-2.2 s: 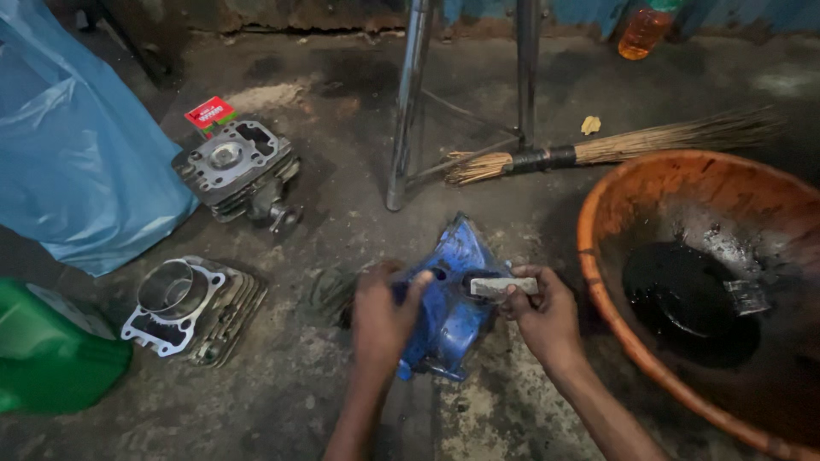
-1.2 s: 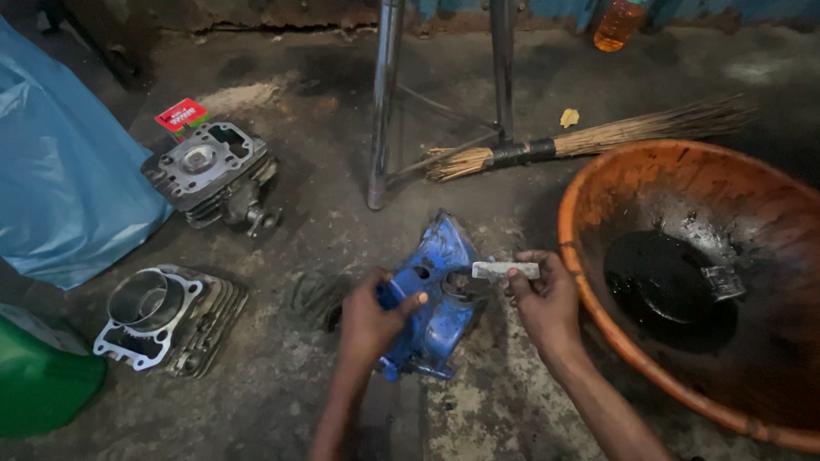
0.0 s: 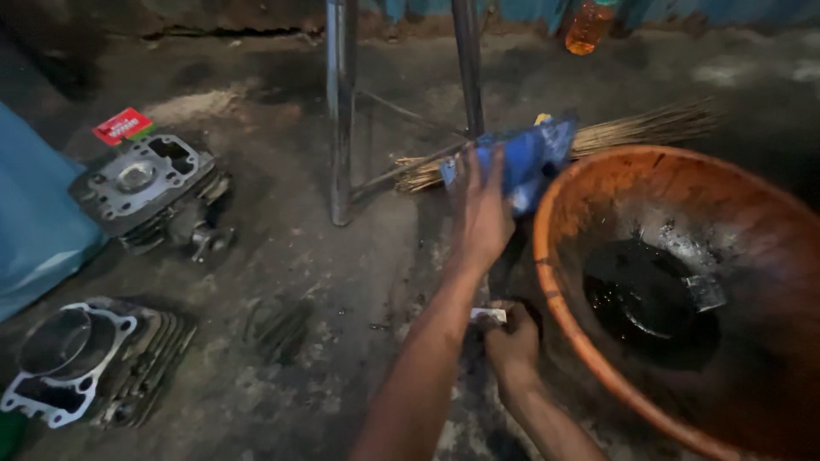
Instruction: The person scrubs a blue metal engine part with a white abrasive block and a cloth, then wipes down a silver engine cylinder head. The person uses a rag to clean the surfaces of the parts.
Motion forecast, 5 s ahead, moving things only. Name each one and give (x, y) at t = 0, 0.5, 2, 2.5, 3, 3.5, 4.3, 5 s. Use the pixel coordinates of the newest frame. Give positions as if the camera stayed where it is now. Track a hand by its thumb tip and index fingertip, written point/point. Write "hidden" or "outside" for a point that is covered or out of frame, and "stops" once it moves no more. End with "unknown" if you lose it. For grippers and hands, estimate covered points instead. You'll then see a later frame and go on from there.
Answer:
blue metal engine cover: (519, 164) (515, 182) stops
white abrasive block: (488, 315) (470, 321) (513, 294) hidden hidden hidden hidden (508, 431)
silver cylinder head: (150, 190) (150, 190) (414, 300) (429, 316) (428, 343) (418, 341) (420, 355) (413, 366)
left hand: (508, 200)/(496, 145) (209, 221)/(162, 255) (399, 380)/(388, 361) (393, 402)/(385, 373) outside/(410, 438) (414, 447)/(387, 377) (348, 379)/(345, 378) (372, 365)/(390, 349)
right hand: (488, 318)/(490, 307) (481, 320)/(486, 312) (501, 300)/(498, 285) (510, 299)/(509, 292) (490, 293)/(498, 280) (466, 296)/(483, 270) (512, 358)/(515, 347) (410, 382)/(400, 347)

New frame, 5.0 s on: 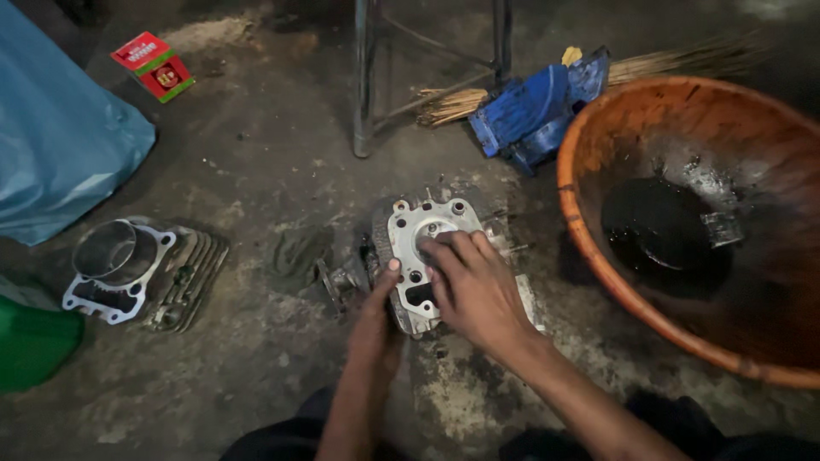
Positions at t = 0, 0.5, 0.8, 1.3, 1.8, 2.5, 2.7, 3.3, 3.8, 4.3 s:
silver cylinder head: (436, 260) (434, 262) (431, 262) (432, 261) (429, 256) (445, 250) (445, 250) (445, 250) (452, 250) (460, 244)
thin metal engine valve: hidden hidden hidden hidden hidden (365, 254) (373, 260) (323, 296) (287, 322) (287, 322)
left hand: (394, 266)/(409, 257) (393, 263)/(405, 258) (394, 263)/(408, 258) (396, 259)/(408, 257) (396, 258)/(411, 252) (361, 255)/(382, 252) (363, 251)/(379, 256) (284, 315)/(281, 314) (460, 260)/(442, 229) (459, 253)/(442, 230)
right hand: (432, 273)/(424, 242) (435, 272)/(431, 242) (434, 266)/(437, 236) (425, 276)/(429, 243) (445, 223)/(455, 210) (396, 279)/(407, 271) (392, 280)/(402, 274) (510, 194)/(519, 197) (485, 222)/(466, 238) (488, 221)/(466, 238)

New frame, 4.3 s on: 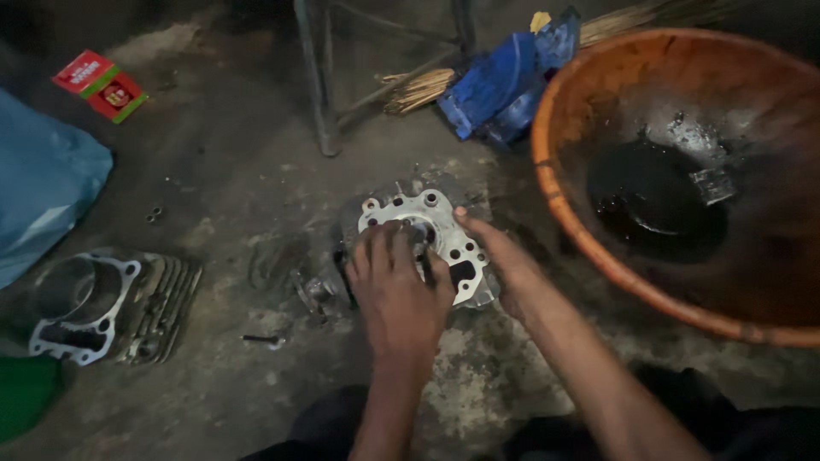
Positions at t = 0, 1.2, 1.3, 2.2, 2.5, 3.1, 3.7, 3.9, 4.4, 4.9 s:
silver cylinder head: (420, 248) (421, 255) (420, 261) (444, 263) (448, 262) (434, 256) (410, 228) (414, 230) (404, 232) (412, 221)
thin metal engine valve: hidden hidden hidden hidden (263, 328) (241, 325) stops
left hand: (429, 254)/(410, 230) (41, 267)/(58, 270) outside/(12, 291) (248, 330)/(232, 323) (253, 320)/(225, 321) (346, 218)/(324, 268) (307, 226)/(317, 248) (326, 214)/(323, 231) (399, 227)/(345, 172) (405, 231)/(347, 172)
right hand: (462, 213)/(443, 232) (468, 215)/(449, 232) (464, 213)/(443, 231) (476, 211)/(455, 224) (478, 209)/(454, 223) (474, 209)/(494, 235) (497, 189)/(463, 189) (502, 197)/(473, 195) (521, 268)/(515, 250) (526, 286)/(532, 266)

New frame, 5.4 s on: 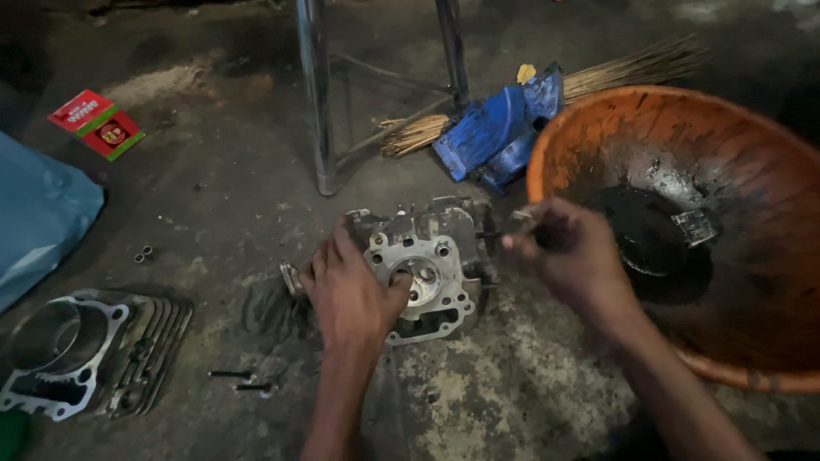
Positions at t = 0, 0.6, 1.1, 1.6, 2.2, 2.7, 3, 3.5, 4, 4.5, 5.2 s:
white abrasive block: (528, 220) (494, 208) (488, 212) (482, 210) (489, 225) (487, 212) (470, 200) (461, 220) (483, 188) (483, 191) (487, 213)
left hand: (401, 277)/(339, 221) (435, 298)/(376, 199) (455, 300)/(395, 207) (453, 299)/(396, 212) (453, 296)/(396, 214) (453, 298)/(397, 214) (457, 298)/(400, 212) (458, 295)/(397, 209) (456, 296)/(397, 211) stops
right hand: (507, 242)/(514, 228) (486, 230)/(488, 179) (478, 232)/(483, 185) (482, 235)/(477, 189) (497, 250)/(478, 206) (489, 231)/(490, 190) (473, 217)/(460, 169) (477, 237)/(447, 199) (482, 209)/(476, 168) (484, 211)/(474, 168) (484, 220)/(484, 180)

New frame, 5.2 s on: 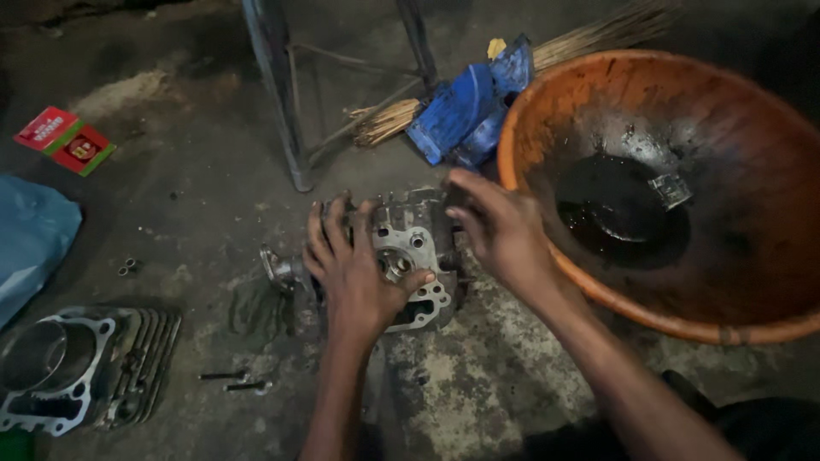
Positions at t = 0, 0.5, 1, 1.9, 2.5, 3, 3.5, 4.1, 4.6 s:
white abrasive block: (456, 199) (460, 190) (473, 187) (460, 218) (460, 199) (450, 203) (438, 233) (428, 224) (423, 222)
right hand: (454, 206)/(448, 166) (463, 206)/(454, 172) (467, 209)/(464, 173) (454, 230)/(452, 184) (454, 218)/(449, 168) (459, 211)/(437, 182) (454, 214)/(448, 201) (453, 231)/(431, 208) (442, 220)/(425, 206)

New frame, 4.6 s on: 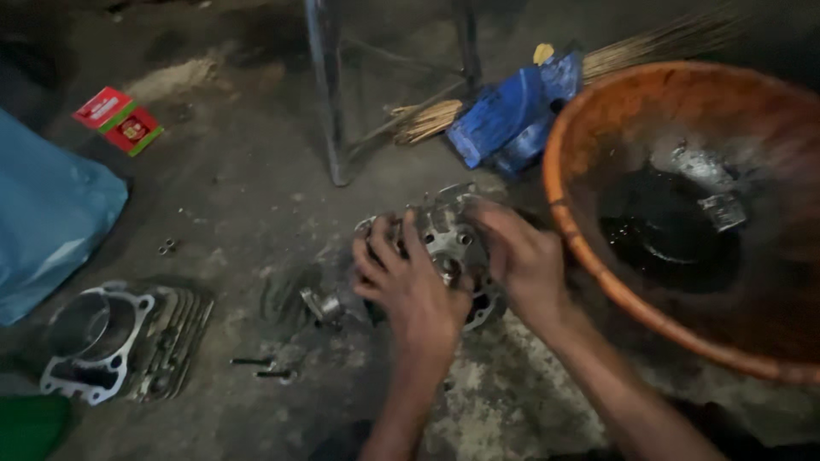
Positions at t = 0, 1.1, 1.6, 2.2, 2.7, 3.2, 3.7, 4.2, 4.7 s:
white abrasive block: (477, 228) (528, 206) (521, 209) (476, 233) (489, 238) (510, 220) (505, 215) (482, 228) (512, 246)
silver cylinder head: (432, 261) (444, 274) (442, 275) (440, 275) (445, 273) (443, 278) (444, 272) stops
left hand: (470, 281)/(409, 214) (401, 229)/(396, 211) (399, 230)/(397, 219) (402, 229)/(398, 220) stops
right hand: (495, 227)/(481, 212) (504, 200)/(518, 177) (508, 199)/(526, 178) (500, 249)/(480, 219) (505, 245)/(503, 224) (508, 221)/(500, 217) (522, 224)/(518, 216) (509, 231)/(506, 212) (502, 232)/(510, 221)

